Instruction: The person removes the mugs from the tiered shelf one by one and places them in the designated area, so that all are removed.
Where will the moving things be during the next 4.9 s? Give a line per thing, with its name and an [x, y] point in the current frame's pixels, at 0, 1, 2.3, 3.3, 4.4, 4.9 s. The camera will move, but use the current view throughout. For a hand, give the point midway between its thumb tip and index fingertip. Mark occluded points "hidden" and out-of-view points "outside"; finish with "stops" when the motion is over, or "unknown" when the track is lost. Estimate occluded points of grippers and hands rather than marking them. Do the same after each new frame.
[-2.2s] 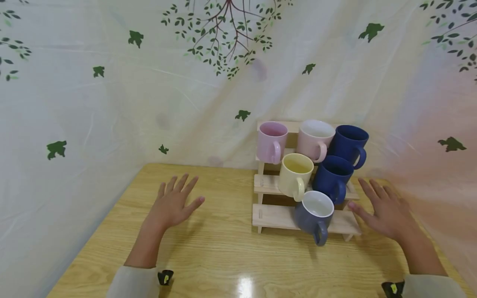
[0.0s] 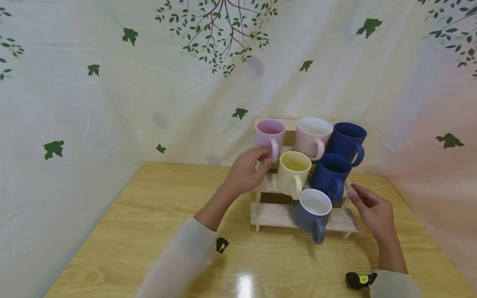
lilac-pink mug: [270, 138] [269, 137] [253, 139] [187, 150] [178, 161] [177, 161]
left hand: [273, 157] [279, 148] [241, 147] [184, 158] [173, 168] [171, 170]

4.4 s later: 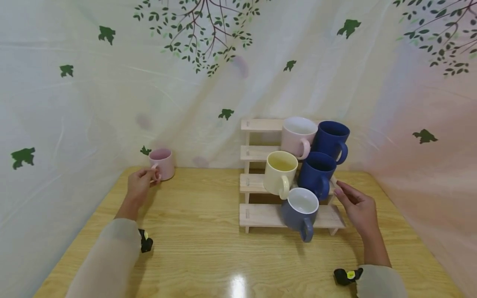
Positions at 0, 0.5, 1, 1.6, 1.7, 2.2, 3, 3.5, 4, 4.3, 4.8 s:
left hand: [158, 171] [157, 173] [150, 164] [171, 140] [175, 137] [200, 124] [244, 130] [271, 145] [294, 154] [303, 157] [307, 159]

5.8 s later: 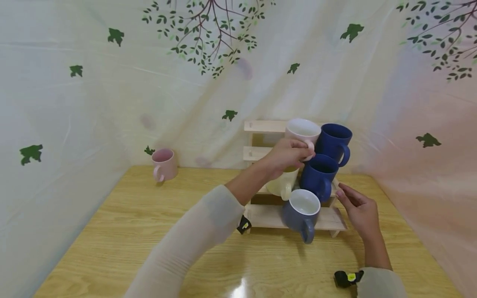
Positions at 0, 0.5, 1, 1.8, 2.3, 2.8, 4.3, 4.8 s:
pale pink mug with white interior: [303, 137] [302, 137] [302, 136] [305, 126] [296, 117] [276, 111] [212, 131] [202, 145]
left hand: [314, 151] [312, 146] [310, 143] [306, 133] [294, 128] [273, 126] [210, 142] [200, 154]

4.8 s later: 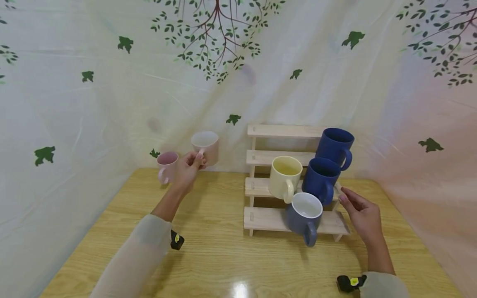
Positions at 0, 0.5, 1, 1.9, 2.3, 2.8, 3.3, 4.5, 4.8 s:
pale pink mug with white interior: [206, 148] [198, 160] [193, 165] stops
left hand: [204, 157] [196, 165] [191, 169] [189, 171] [189, 170] [191, 159] [211, 146] [292, 143] [308, 148]

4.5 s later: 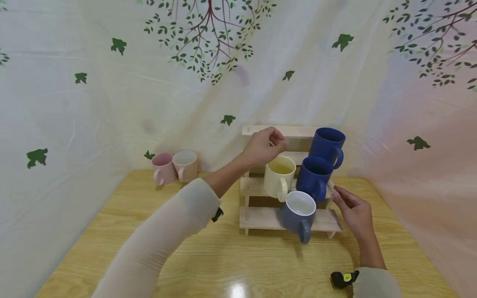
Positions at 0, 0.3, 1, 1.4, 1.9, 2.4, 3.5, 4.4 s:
left hand: [286, 143] [302, 148] [328, 152] [332, 151] [338, 154] [341, 155] [345, 158] [344, 154]

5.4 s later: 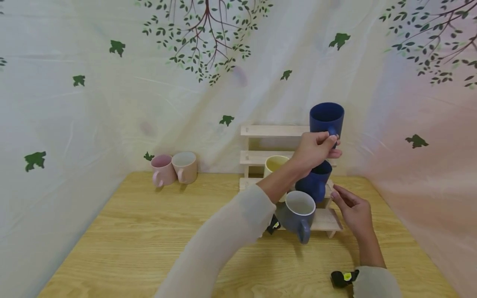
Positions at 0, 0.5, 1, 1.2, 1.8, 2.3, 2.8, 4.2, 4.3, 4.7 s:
navy blue mug: [326, 123] [307, 116] [278, 113] [265, 115] [228, 122] [211, 135] [207, 150] [207, 170] stops
left hand: [339, 138] [318, 133] [286, 130] [272, 132] [235, 138] [216, 149] [210, 161] [209, 179] stops

